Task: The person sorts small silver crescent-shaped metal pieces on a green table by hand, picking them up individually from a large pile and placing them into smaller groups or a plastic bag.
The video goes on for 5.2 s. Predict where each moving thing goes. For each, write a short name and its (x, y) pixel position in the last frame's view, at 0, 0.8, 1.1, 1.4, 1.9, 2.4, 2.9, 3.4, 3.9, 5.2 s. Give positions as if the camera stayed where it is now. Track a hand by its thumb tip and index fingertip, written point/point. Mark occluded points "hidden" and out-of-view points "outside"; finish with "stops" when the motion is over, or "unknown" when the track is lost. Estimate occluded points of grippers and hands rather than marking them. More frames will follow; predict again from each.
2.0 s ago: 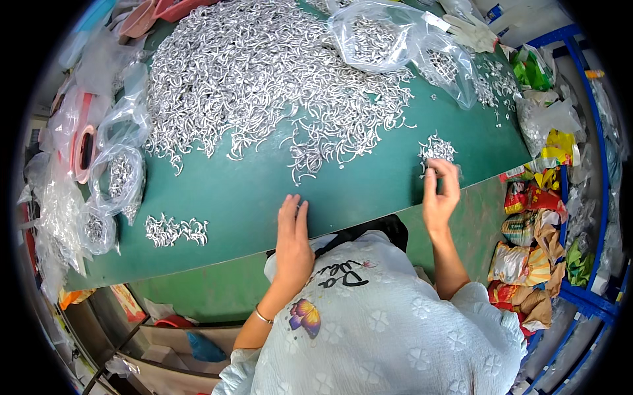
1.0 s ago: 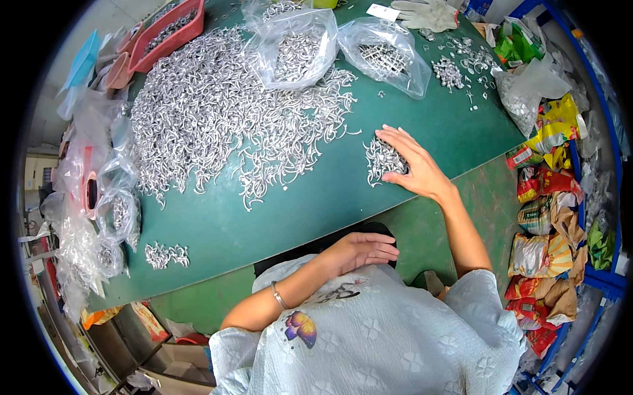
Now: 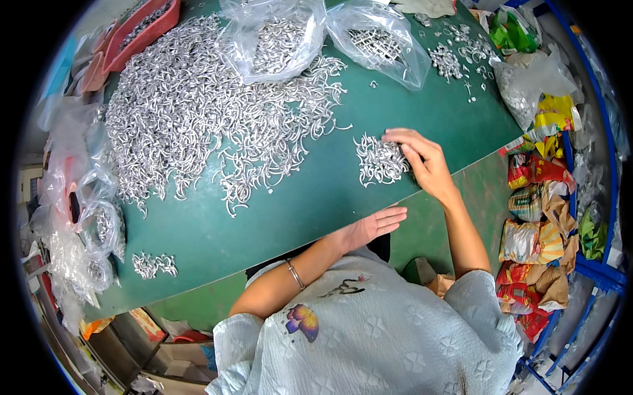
small bunch of silver metal pieces: (381, 160) (374, 176) (372, 199) (373, 210) (374, 217) (370, 219) (371, 222) (365, 225) (376, 220) (298, 122)
left hand: (371, 196)/(397, 202) (389, 201)/(409, 194) (377, 190)/(403, 187) (366, 192)/(391, 187) (366, 198)/(392, 197) (365, 195)/(388, 192) (357, 194)/(381, 187) (362, 198)/(388, 197) (372, 201)/(395, 201) (289, 98)/(300, 84)
right hand: (402, 149)/(388, 140) (387, 192)/(383, 176) (380, 212)/(378, 204) (369, 222)/(372, 204) (368, 240)/(365, 229) (370, 233)/(368, 221) (363, 204)/(355, 175) (366, 233)/(356, 208) (366, 240)/(368, 230) (352, 101)/(344, 72)

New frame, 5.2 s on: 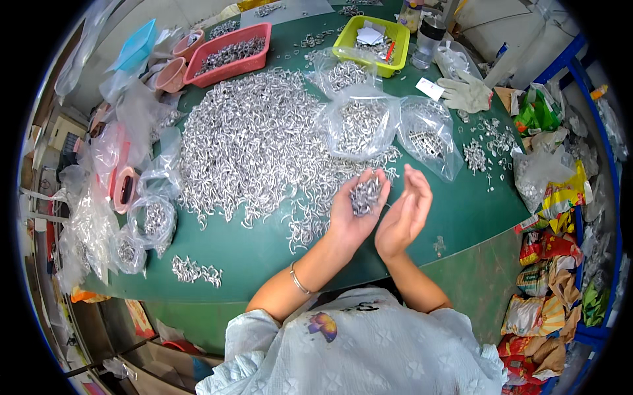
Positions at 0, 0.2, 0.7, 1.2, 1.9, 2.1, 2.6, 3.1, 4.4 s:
small bunch of silver metal pieces: (365, 196) (350, 134) hidden hidden hidden hidden hidden hidden hidden
clear plastic bag of crescent pieces: (359, 123) (359, 123) (362, 126) (362, 108) (361, 119) (357, 119) (364, 124) (365, 120) (364, 126)
left hand: (359, 173)/(369, 166) (338, 120)/(350, 111) (335, 117)/(327, 105) (323, 81)/(323, 78) (330, 98)/(341, 97) (340, 96)/(336, 112) (327, 101)/(332, 97) (351, 101)/(350, 86) (285, 216)/(286, 208)
right hand: (409, 192)/(407, 171) (409, 164)/(406, 145) (380, 146)/(397, 134) (403, 110)/(400, 102) (384, 122)/(394, 116) (393, 124)/(397, 124) (400, 126)/(398, 123) (376, 124)/(389, 108) (326, 205)/(324, 200)

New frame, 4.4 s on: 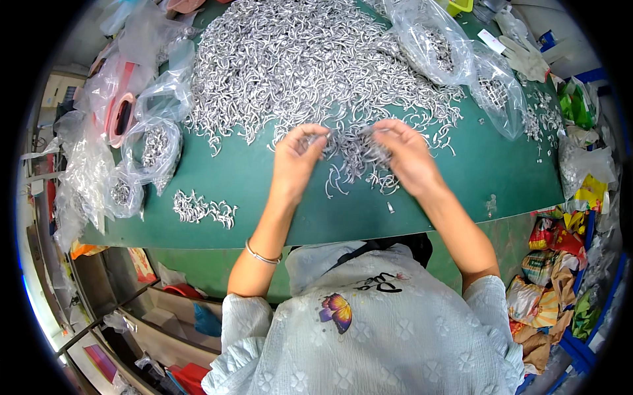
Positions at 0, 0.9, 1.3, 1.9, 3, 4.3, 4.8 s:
left hand: (323, 142)/(324, 132) (334, 171)/(343, 162) (290, 147)/(300, 126) (348, 212)/(366, 205) (366, 230)/(377, 222) (335, 223)/(343, 212) (326, 209)/(343, 202)
right hand: (377, 134)/(374, 128) (418, 160)/(418, 153) (387, 184)/(386, 171) (371, 230)/(369, 225) (428, 176)/(433, 173) (375, 185)/(376, 176) (349, 208)/(349, 201)

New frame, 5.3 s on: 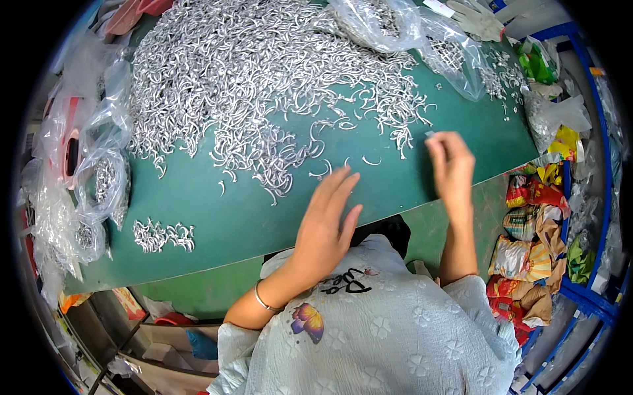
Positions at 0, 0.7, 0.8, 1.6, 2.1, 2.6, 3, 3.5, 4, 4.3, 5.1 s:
left hand: (351, 207)/(351, 173) (323, 192)/(333, 160) (333, 189)/(341, 152) (285, 151)/(288, 127) (328, 201)/(331, 177) (335, 193)/(341, 167) (361, 183)/(379, 164) (356, 174)/(362, 139) (308, 167)/(317, 155) (304, 161)/(311, 149) (383, 144)/(400, 121)
right hand: (430, 143)/(431, 142) (356, 166)/(349, 150) (354, 158)/(347, 144) (373, 174)/(378, 162) (411, 147)/(414, 145) (427, 141)/(430, 137) (444, 134)/(449, 127) (374, 146)/(375, 119) (404, 125)/(396, 112) (420, 137)/(420, 123) (457, 135)/(463, 133)

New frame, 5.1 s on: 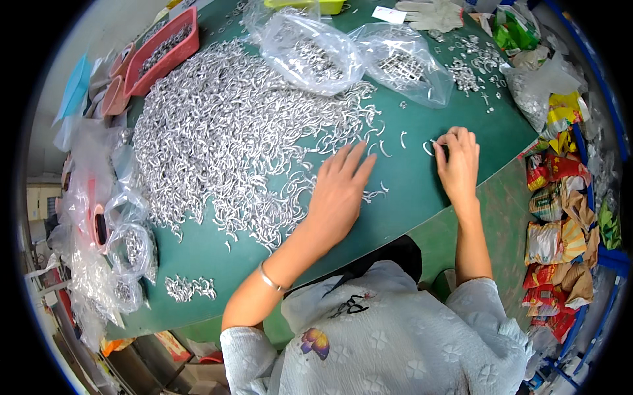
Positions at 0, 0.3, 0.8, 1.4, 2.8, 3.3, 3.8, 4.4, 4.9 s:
small silver oval ring: hidden hidden hidden hidden hidden hidden (378, 133) (479, 125) (478, 126)
left hand: (359, 181)/(369, 155) (345, 172)/(350, 155) (373, 206)/(373, 176) (321, 221)/(319, 196) (340, 223)/(344, 201) (339, 216)/(340, 193) (336, 215)/(337, 192) (343, 208)/(343, 177) (337, 204)/(346, 186)
right hand: (438, 147)/(443, 144) (408, 152)/(408, 141) (380, 145)/(371, 123) (370, 188)/(352, 162) (363, 152)/(365, 146) (382, 136)/(385, 134) (380, 136)/(380, 134) (483, 124)/(484, 119) (386, 176)/(382, 150)

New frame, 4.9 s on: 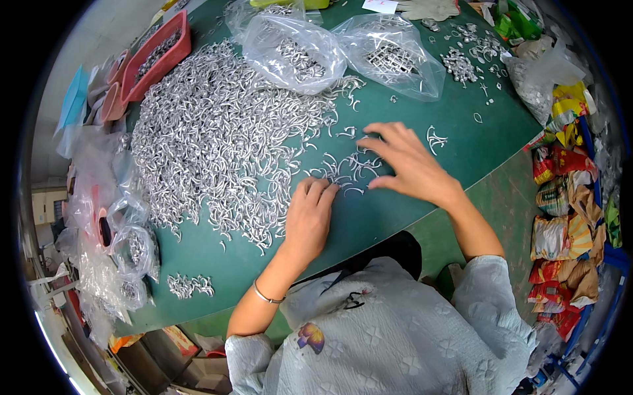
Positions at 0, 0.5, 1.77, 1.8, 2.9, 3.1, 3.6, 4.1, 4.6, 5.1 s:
left hand: (328, 202)/(336, 184) (280, 159)/(283, 141) (329, 228)/(331, 207) (328, 228)/(330, 207) (340, 234)/(342, 213) (339, 237)/(341, 217) (333, 236)/(352, 228) (334, 232)/(349, 220) (342, 240)/(355, 225) (343, 239)/(356, 225)
right hand: (378, 173)/(373, 147) (366, 145)/(363, 133) (354, 144)/(349, 134) (358, 135)/(351, 126) (369, 148)/(369, 139) (367, 162)/(369, 150) (354, 188)/(351, 176) (352, 163)/(353, 138) (359, 134)/(358, 119) (363, 158)/(370, 151)

